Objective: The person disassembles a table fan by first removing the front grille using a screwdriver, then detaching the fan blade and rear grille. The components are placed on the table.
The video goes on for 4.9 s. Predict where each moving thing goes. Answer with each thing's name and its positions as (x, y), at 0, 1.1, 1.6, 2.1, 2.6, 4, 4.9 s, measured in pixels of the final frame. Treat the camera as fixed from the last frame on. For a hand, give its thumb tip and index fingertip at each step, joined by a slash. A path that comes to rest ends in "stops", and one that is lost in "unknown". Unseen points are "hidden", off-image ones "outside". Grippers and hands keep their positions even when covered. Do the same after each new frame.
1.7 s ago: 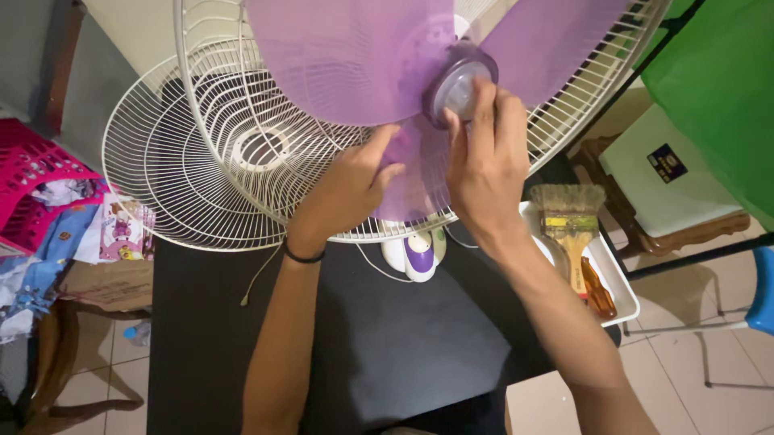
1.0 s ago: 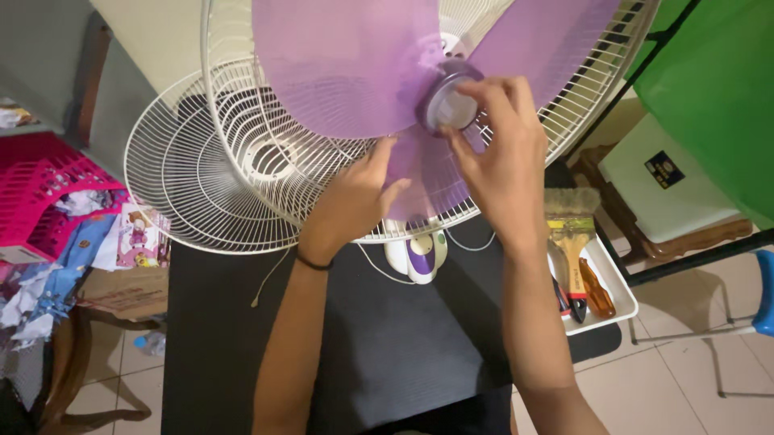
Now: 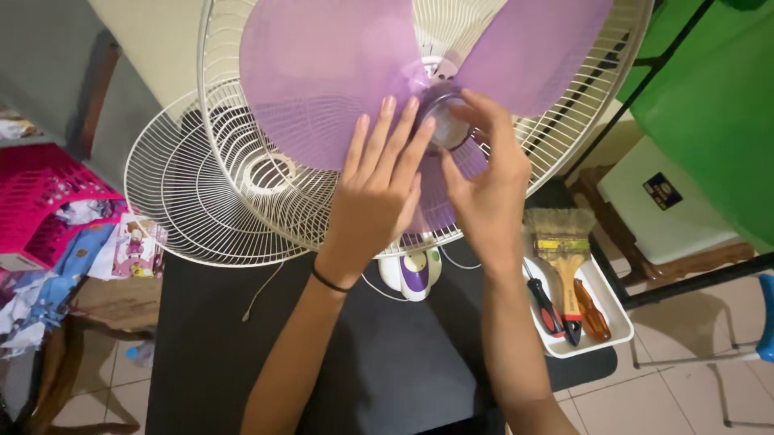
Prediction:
left hand: (416, 171)/(428, 111) (421, 170)/(419, 113) (429, 171)/(416, 140) (430, 171)/(415, 150) (429, 169)/(416, 139) (418, 159)/(415, 108) (419, 162)/(427, 111)
right hand: (442, 149)/(465, 90) (519, 162)/(524, 99) (502, 159)/(479, 103) (513, 159)/(487, 114) (446, 164)/(451, 110) (443, 145)/(469, 122) (437, 138)/(477, 130)

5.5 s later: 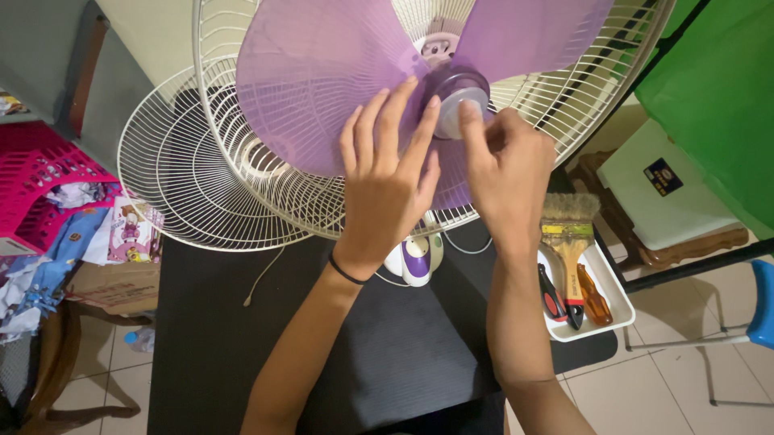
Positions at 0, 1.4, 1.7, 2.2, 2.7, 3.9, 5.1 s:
translucent round blade cap: (461, 112) (493, 142) (534, 177) (592, 249) (628, 258) (635, 249) hidden
purple three-blade fan propeller: (455, 94) (457, 116) stops
wide wooden-handled paintbrush: (568, 243) (568, 243) (568, 243) (568, 243) (568, 243) (574, 280) (573, 278)
left hand: (432, 154)/(433, 97) (451, 175)/(472, 150) (499, 202)/(510, 182) outside (615, 411)/(654, 398) (560, 331)/(590, 327) (580, 303)/(597, 289)
right hand: (464, 111)/(479, 139) (485, 179)/(531, 134) (531, 203)/(571, 168) (590, 265)/(618, 236) (622, 266)/(640, 247) (629, 260)/(655, 246) (622, 300)/(631, 290)

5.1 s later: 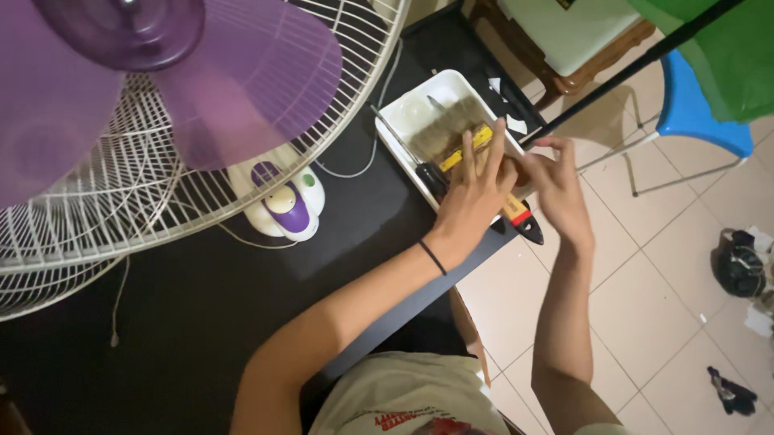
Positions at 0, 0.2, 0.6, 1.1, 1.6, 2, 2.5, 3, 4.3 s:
purple three-blade fan propeller: (125, 17) (125, 17) (125, 17) (125, 17) outside outside outside (171, 5) (182, 12)
wide wooden-handled paintbrush: (474, 157) (474, 152) (442, 187) stops
left hand: (490, 179)/(502, 158) (485, 192)/(510, 160) (462, 169)/(480, 129) (7, 78)/outside (126, 83)/outside outside outside outside outside
right hand: (528, 160)/(536, 145) (561, 143)/(564, 128) (483, 163)/(500, 149) outside outside (193, 19)/outside (199, 14)/outside (193, 13)/outside (199, 20)/outside

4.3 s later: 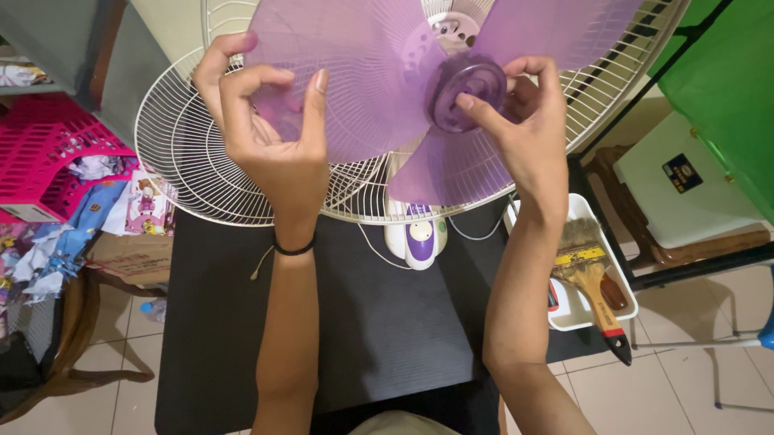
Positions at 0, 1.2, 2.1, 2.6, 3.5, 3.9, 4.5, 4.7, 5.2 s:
purple three-blade fan propeller: (467, 93) (677, 123) outside outside (758, 92) (683, 53) (494, 111) (486, 111) (508, 91)
left hand: (326, 78)/(295, 85) (449, 150)/(424, 154) (658, 278)/(679, 192) (732, 234)/(773, 169) (669, 108)/(676, 110) (633, 201)/(609, 126) (541, 211)/(552, 179) (517, 195)/(523, 168) (508, 173)/(514, 146)
right hand: (464, 98)/(505, 69) (621, 166)/(760, 113) (708, 260)/outside (742, 232)/outside (728, 153)/(726, 142) (665, 111)/(664, 103) (508, 131)/(504, 130) (513, 136)/(511, 136) outside/(765, 44)

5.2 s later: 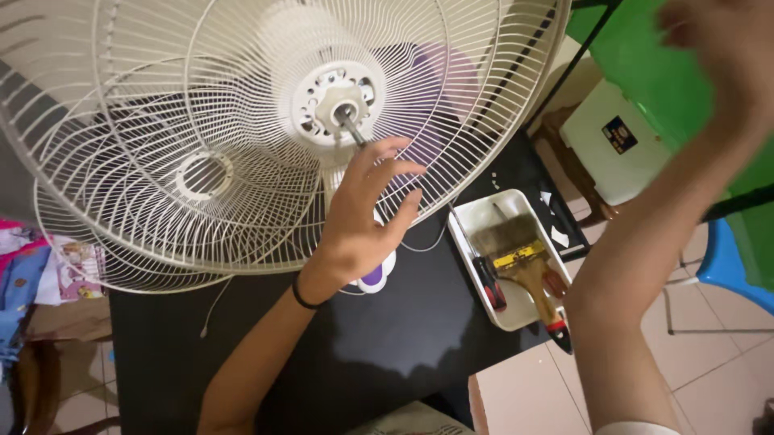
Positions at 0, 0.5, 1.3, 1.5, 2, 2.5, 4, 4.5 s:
left hand: (418, 199)/(418, 172) (360, 168)/(359, 154) (356, 154)/(333, 116) (356, 152)/(333, 133) (358, 155)/(336, 118) (358, 155)/(330, 120) (364, 151)/(341, 101) (363, 152)/(346, 100)
right hand: (659, 16)/(653, 26) (528, 156)/(547, 128) (376, 132)/(363, 93) (386, 117)/(381, 86) (411, 128)/(377, 75) (406, 135)/(390, 89) (391, 133)/(394, 89) (418, 116)/(415, 82)

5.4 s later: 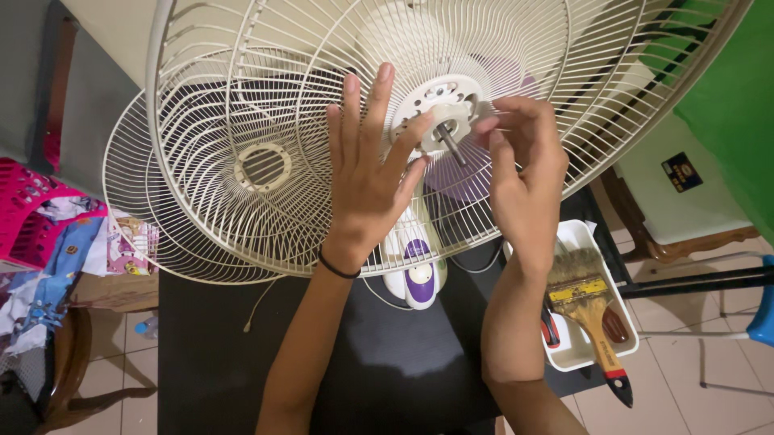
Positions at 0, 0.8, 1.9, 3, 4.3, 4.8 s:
white plastic grille lock nut: (444, 127) (441, 126) (446, 128) (444, 132) (466, 156) (533, 228)
left hand: (428, 160)/(431, 115) (429, 160)/(432, 110) (430, 159)/(418, 131) (435, 161)/(426, 110) (457, 186)/(456, 141) (517, 247)/(522, 210)
right hand: (496, 134)/(498, 104) (493, 139)/(495, 110) (497, 132)/(491, 115) (489, 141)/(490, 115) (509, 163)/(490, 137) (558, 221)/(560, 202)

